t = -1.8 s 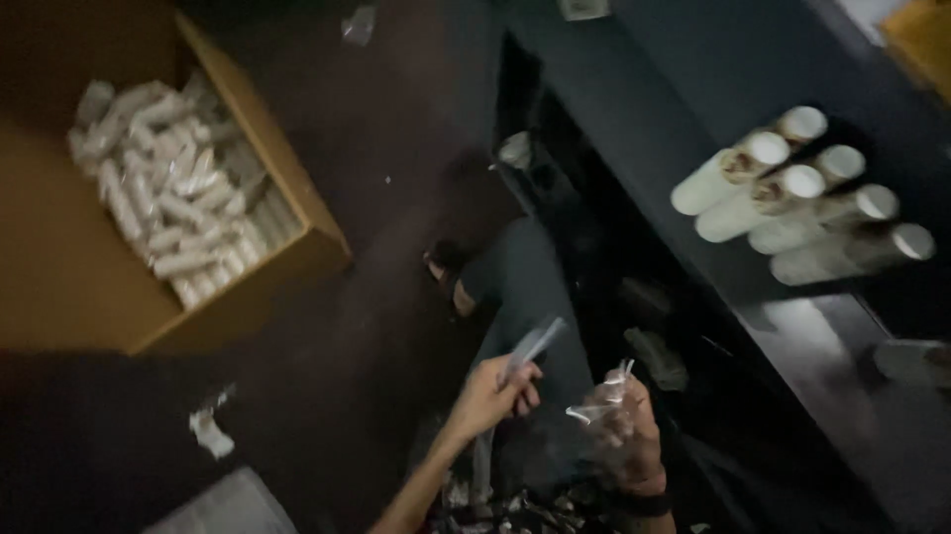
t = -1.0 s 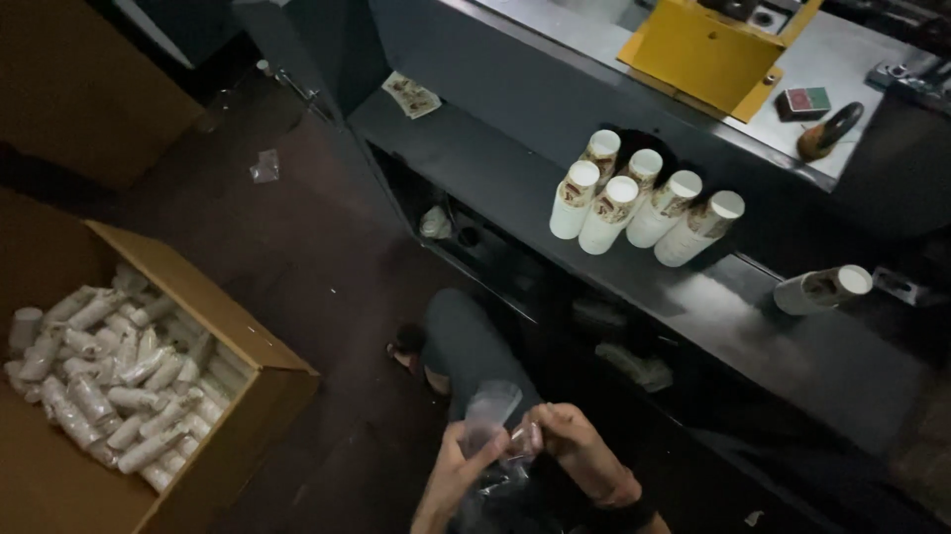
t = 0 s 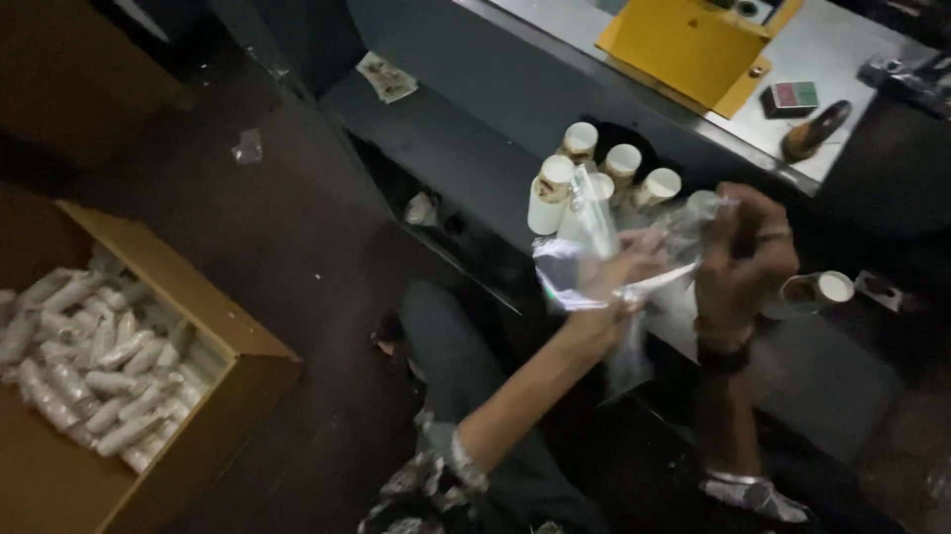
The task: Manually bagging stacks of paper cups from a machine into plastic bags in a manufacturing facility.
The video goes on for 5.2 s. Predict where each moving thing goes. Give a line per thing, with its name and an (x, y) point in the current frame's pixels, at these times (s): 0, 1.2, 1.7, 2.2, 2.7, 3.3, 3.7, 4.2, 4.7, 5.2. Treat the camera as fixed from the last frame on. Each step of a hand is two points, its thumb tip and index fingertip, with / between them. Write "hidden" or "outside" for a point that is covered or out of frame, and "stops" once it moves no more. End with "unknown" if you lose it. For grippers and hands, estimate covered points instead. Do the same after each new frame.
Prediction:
stack of paper cups: (687, 225) (613, 379) outside outside (467, 513) outside (183, 420) hidden hidden hidden
bundle of clear plastic bags: (612, 297) (565, 397) (457, 442) (420, 492) (433, 459) (410, 466) (233, 518) (420, 471) (404, 485) (409, 456)
clear plastic bag: (639, 264) (613, 379) outside (454, 529) (464, 509) outside (186, 418) hidden hidden hidden
left hand: (648, 246)/(657, 240) (595, 355)/(603, 357) (484, 469)/(490, 468) (441, 517)/(458, 451) (449, 476)/(464, 473) (433, 495)/(443, 485) (186, 482)/(219, 459) (435, 479)/(404, 403) (434, 459)/(444, 460) (436, 452)/(447, 448)
right hand: (726, 206)/(726, 205) (638, 340)/(644, 319) (508, 509)/(502, 480) (472, 451)/(475, 454) (481, 435)/(483, 420) (447, 473)/(446, 452) (468, 427)/(469, 402) (455, 449)/(460, 440) (491, 416)/(489, 421) (496, 410)/(484, 401)

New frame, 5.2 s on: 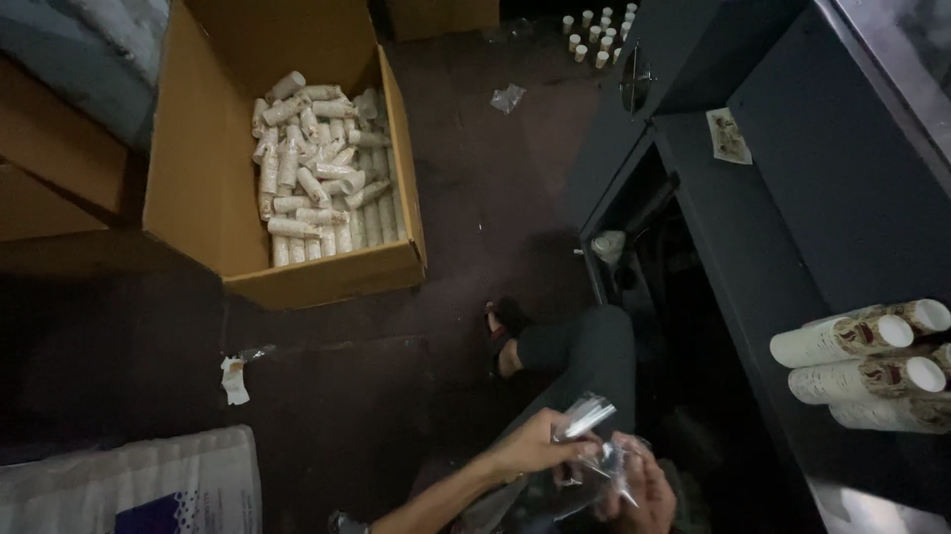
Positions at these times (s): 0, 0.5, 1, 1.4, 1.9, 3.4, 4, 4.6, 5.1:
stack of paper cups: (865, 378) (865, 378) (865, 378) (865, 378) (865, 378) (579, 521) hidden hidden hidden
bundle of clear plastic bags: (562, 432) (567, 441) (575, 468) (519, 480) (630, 438) (593, 458) (584, 456) (574, 453) (569, 455)
clear plastic bag: (594, 478) (599, 482) (588, 509) (573, 512) (692, 473) (586, 515) hidden hidden hidden
left hand: (592, 448)/(596, 452) (590, 476)/(600, 463) (609, 485)/(603, 498) (596, 528)/(577, 526) (687, 453)/(687, 459) (615, 490)/(609, 482) unknown
right hand: (634, 458)/(622, 441) (631, 464)/(616, 452) (603, 483)/(595, 485) (600, 505)/(605, 501) (731, 471)/(733, 470) (609, 504)/(590, 522) (627, 493)/(616, 463) (599, 473)/(598, 454) (623, 480)/(611, 493)

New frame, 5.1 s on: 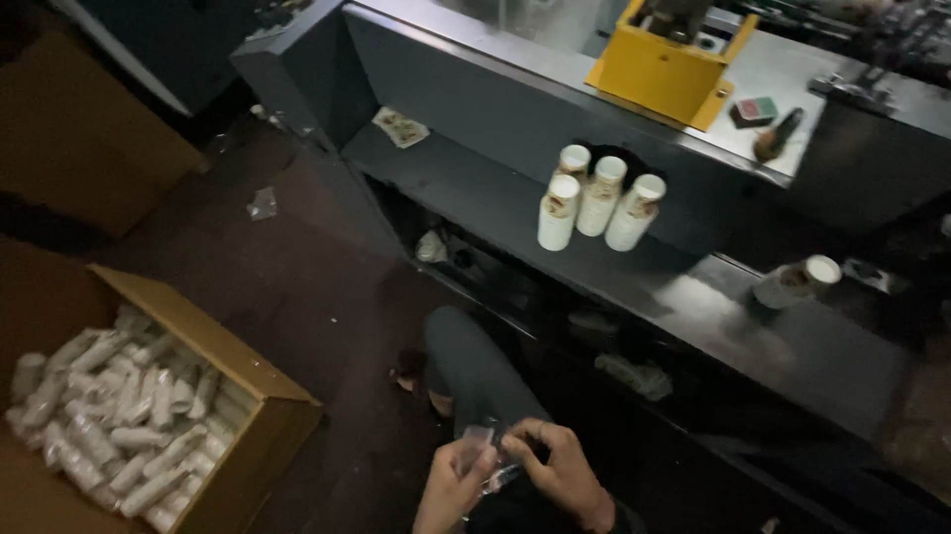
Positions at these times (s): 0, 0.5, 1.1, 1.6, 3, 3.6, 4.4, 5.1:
stack of paper cups: (557, 212) (557, 212) (557, 212) (557, 212) (556, 233) (523, 457) (491, 495) hidden
bundle of clear plastic bags: (470, 457) (470, 445) (470, 455) (503, 491) (518, 253) (458, 484) (460, 473) (447, 475)
clear plastic bag: (501, 475) (511, 454) (531, 454) (515, 522) (519, 196) (520, 458) (485, 494) hidden
left hand: (493, 447)/(501, 456) (495, 433)/(501, 431) (496, 441)/(501, 443) (528, 479)/(520, 488) (532, 219)/(536, 225) (536, 391)/(541, 387) (475, 458)/(478, 449) (483, 440)/(449, 400)
right hand: (504, 442)/(511, 457) (512, 419)/(501, 416) (547, 399)/(532, 422) (530, 475)/(531, 482) (571, 217)/(575, 214) (572, 375)/(550, 401) (492, 441)/(487, 430) (477, 451)/(471, 436)

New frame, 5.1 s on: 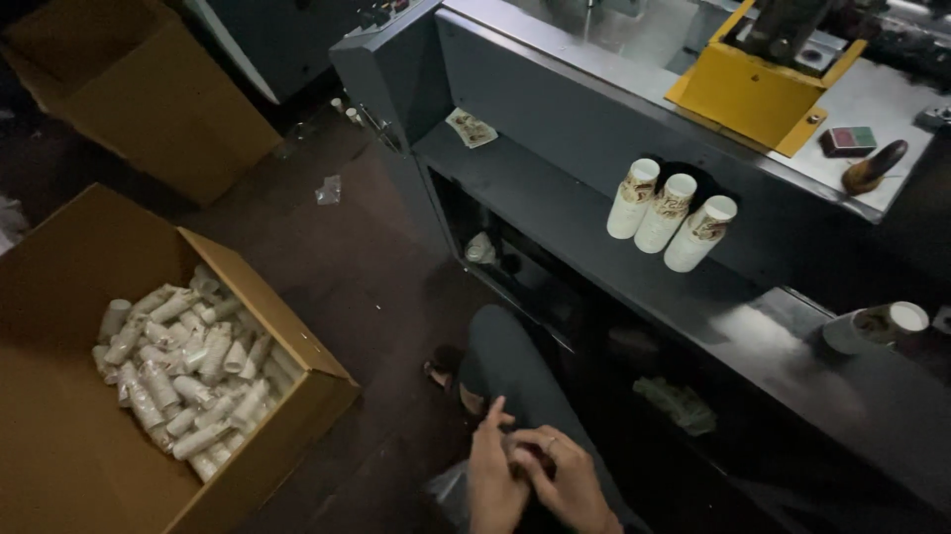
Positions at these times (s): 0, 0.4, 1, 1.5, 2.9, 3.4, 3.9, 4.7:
stack of paper cups: (698, 234) (698, 234) (698, 234) (698, 234) (698, 234) (698, 234) (698, 234) (669, 275)
bundle of clear plastic bags: (483, 472) (515, 469) (484, 476) (469, 489) (503, 437) (518, 412) (537, 381) (609, 329)
clear plastic bag: hidden hidden (536, 464) (535, 450) (561, 441) (584, 418) (615, 387) (661, 263)
left hand: (522, 444)/(492, 398) (541, 472)/(537, 442) (534, 441)/(530, 437) (517, 435)/(518, 441) (549, 419)/(549, 426) unknown
right hand: (517, 452)/(511, 437) (534, 445)/(533, 421) (549, 440)/(545, 438) (554, 424)/(553, 420) (612, 407)/(595, 415) unknown

